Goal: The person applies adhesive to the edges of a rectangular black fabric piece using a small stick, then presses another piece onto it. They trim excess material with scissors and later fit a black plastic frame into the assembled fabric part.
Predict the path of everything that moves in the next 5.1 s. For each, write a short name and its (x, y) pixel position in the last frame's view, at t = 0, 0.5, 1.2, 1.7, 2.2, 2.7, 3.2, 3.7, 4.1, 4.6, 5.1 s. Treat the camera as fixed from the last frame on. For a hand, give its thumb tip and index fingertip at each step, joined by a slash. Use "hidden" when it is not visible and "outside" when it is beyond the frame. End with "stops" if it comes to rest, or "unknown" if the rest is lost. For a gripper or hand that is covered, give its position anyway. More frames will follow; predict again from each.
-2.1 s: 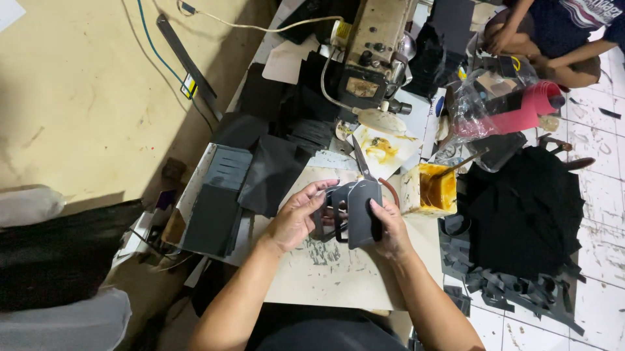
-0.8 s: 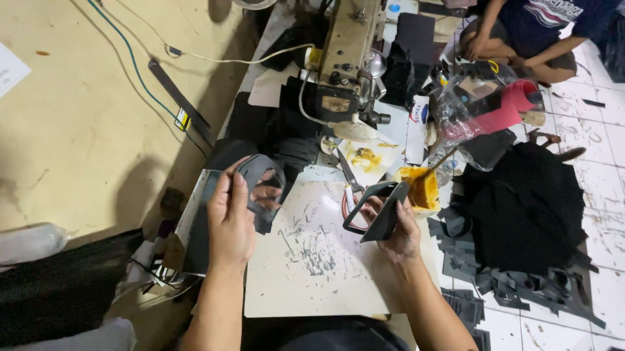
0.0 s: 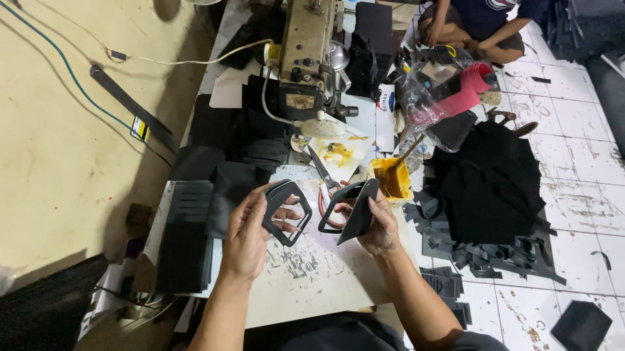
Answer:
black leather tag backing with window frame: (352, 210) (340, 207) (330, 161) (333, 157) (396, 137) (403, 119) (406, 119) (344, 185) (296, 210) (299, 187) (290, 186)
black leather window frame piece: (286, 212) (283, 211) (269, 154) (265, 156) (249, 145) (243, 142) (243, 141) (230, 152) (213, 142) (207, 149) (234, 156)
black leather window frame piece: (288, 214) (284, 213) (272, 156) (268, 158) (251, 146) (245, 143) (245, 142) (232, 152) (216, 143) (212, 150) (237, 157)
left hand: (260, 196)/(280, 183) (258, 199)/(277, 184) (242, 149)/(267, 127) (233, 146)/(255, 124) (211, 141)/(233, 118) (206, 139)/(224, 117) (204, 139)/(225, 116) (179, 150)/(213, 130) (177, 154)/(194, 122) (199, 152)/(196, 127) (212, 148)/(230, 138)
right hand: (370, 198)/(362, 190) (357, 199)/(344, 185) (347, 157)/(340, 146) (348, 149)/(342, 139) (425, 134)/(415, 124) (432, 121)/(422, 105) (435, 118)/(429, 99) (356, 184)/(350, 182) (307, 215)/(304, 210) (313, 192)/(309, 183) (309, 191)/(299, 180)

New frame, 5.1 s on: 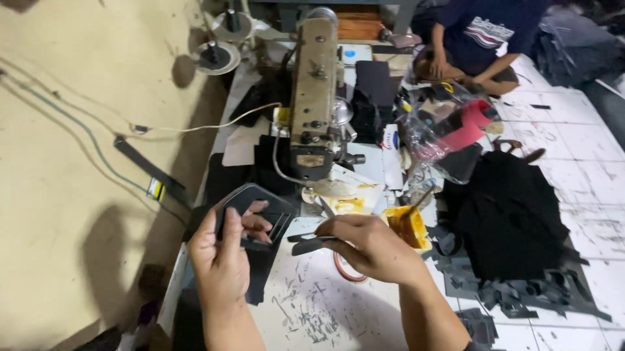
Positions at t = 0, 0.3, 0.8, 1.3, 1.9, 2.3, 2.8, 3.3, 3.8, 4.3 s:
black leather tag backing with window frame: (311, 244) (307, 257) (303, 264) (304, 272) (302, 275) (297, 287) (295, 292) stops
black leather window frame piece: (254, 218) (259, 213) (258, 212) (263, 213) (260, 212) (253, 206) (254, 207) stops
black leather window frame piece: (257, 219) (261, 214) (260, 213) (265, 214) (262, 212) (255, 206) (256, 207) stops
left hand: (233, 213)/(248, 200) (236, 209)/(255, 202) (220, 210)/(254, 204) (225, 212)/(255, 194) (230, 209)/(252, 187) (234, 210)/(249, 184) (231, 207)/(247, 181) stops
right hand: (330, 247)/(319, 236) (321, 256)/(319, 252) (319, 264)/(317, 258) (319, 270)/(321, 264) (315, 274)/(322, 268) (311, 284)/(312, 277) (309, 288)/(312, 281) stops

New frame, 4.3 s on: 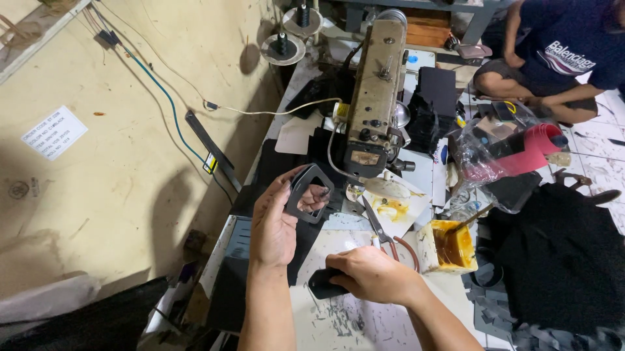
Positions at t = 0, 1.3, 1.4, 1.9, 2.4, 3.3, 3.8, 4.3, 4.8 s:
black leather tag backing with window frame: (326, 283) (322, 284) (318, 295) (332, 247) (341, 282) stops
black leather window frame piece: (311, 193) (308, 195) (308, 194) (310, 192) (321, 198) (344, 208) (335, 206) stops
black leather window frame piece: (312, 194) (310, 196) (310, 195) (311, 193) (323, 199) (383, 220) stops
left hand: (285, 186)/(306, 169) (287, 187)/(305, 169) (288, 187)/(304, 169) (290, 187)/(306, 169) (301, 190)/(317, 173) (326, 201)/(348, 181) (328, 207)/(335, 177) (322, 204)/(334, 179) (326, 204)/(339, 182)
right hand: (338, 282)/(344, 276) (337, 283)/(332, 273) (329, 292)/(329, 286) (338, 262)/(332, 254) (333, 250)/(348, 233) (408, 224)/(395, 175) (420, 207)/(400, 204) (422, 207)/(402, 202) (414, 211)/(393, 203)

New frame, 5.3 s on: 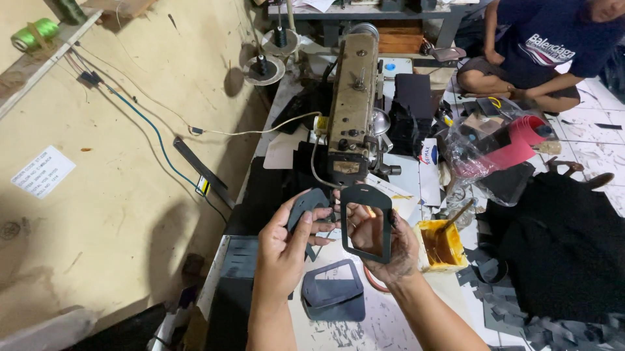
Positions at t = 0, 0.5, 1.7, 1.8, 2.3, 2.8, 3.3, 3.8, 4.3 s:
black leather window frame piece: (309, 216) (313, 219) (324, 228) (324, 228) (329, 228) stops
black leather window frame piece: (365, 223) (349, 219) (340, 235) (340, 236) (341, 235) (334, 238) (335, 236) stops
left hand: (309, 217)/(312, 194) (315, 220)/(321, 196) (320, 222)/(335, 210) (310, 215)/(334, 211) (316, 212)/(336, 207) (317, 214)/(336, 202) (316, 211)/(335, 201) (315, 209)/(338, 202) (315, 209)/(340, 203)
right hand: (394, 215)/(366, 199) (346, 245)/(352, 189) (351, 222)/(353, 202) (352, 222)/(355, 201) (350, 218)/(359, 201) (350, 227)/(348, 214) (353, 223)/(353, 213) stops

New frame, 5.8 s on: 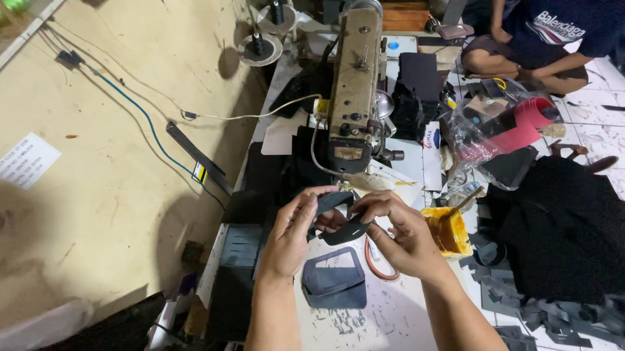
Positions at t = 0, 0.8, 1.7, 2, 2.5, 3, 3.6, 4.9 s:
black leather window frame piece: (328, 210) (329, 211) (332, 210) (331, 210) (337, 211) (338, 215) (340, 219) (341, 223)
left hand: (314, 196)/(336, 186) (314, 199)/(334, 185) (313, 195)/(335, 182) (316, 198)/(334, 185) (325, 203)/(341, 188) (323, 198)/(345, 191) (323, 198)/(347, 197) (326, 200)/(348, 200)
right hand: (360, 224)/(360, 223) (361, 222)/(361, 217) (365, 213)/(360, 201) (364, 218)/(362, 213) (365, 223)/(364, 213) (364, 219)/(362, 208) (360, 220)/(356, 207) (362, 220)/(357, 208)

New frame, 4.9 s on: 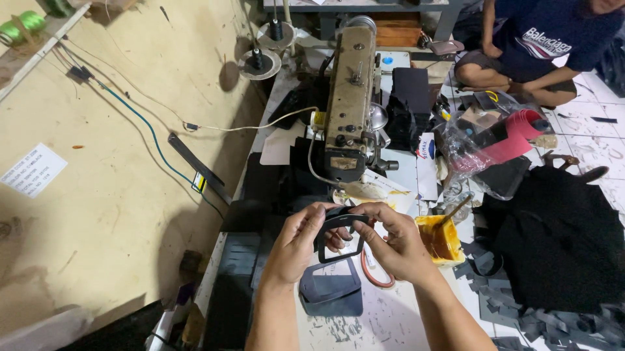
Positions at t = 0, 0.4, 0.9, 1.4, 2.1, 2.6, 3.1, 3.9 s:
left hand: (321, 207)/(343, 207) (323, 209)/(344, 207) (325, 209)/(344, 205) (323, 209)/(342, 205) (321, 209)/(344, 206) (326, 210)/(345, 206) (324, 209)/(346, 207) (341, 223)/(340, 201)
right hand: (356, 225)/(351, 214) (356, 225)/(352, 215) (355, 225)/(349, 214) (355, 225)/(351, 214) (351, 224)/(348, 211) (354, 221)/(357, 210) (354, 218)/(357, 218) (365, 212)/(360, 199)

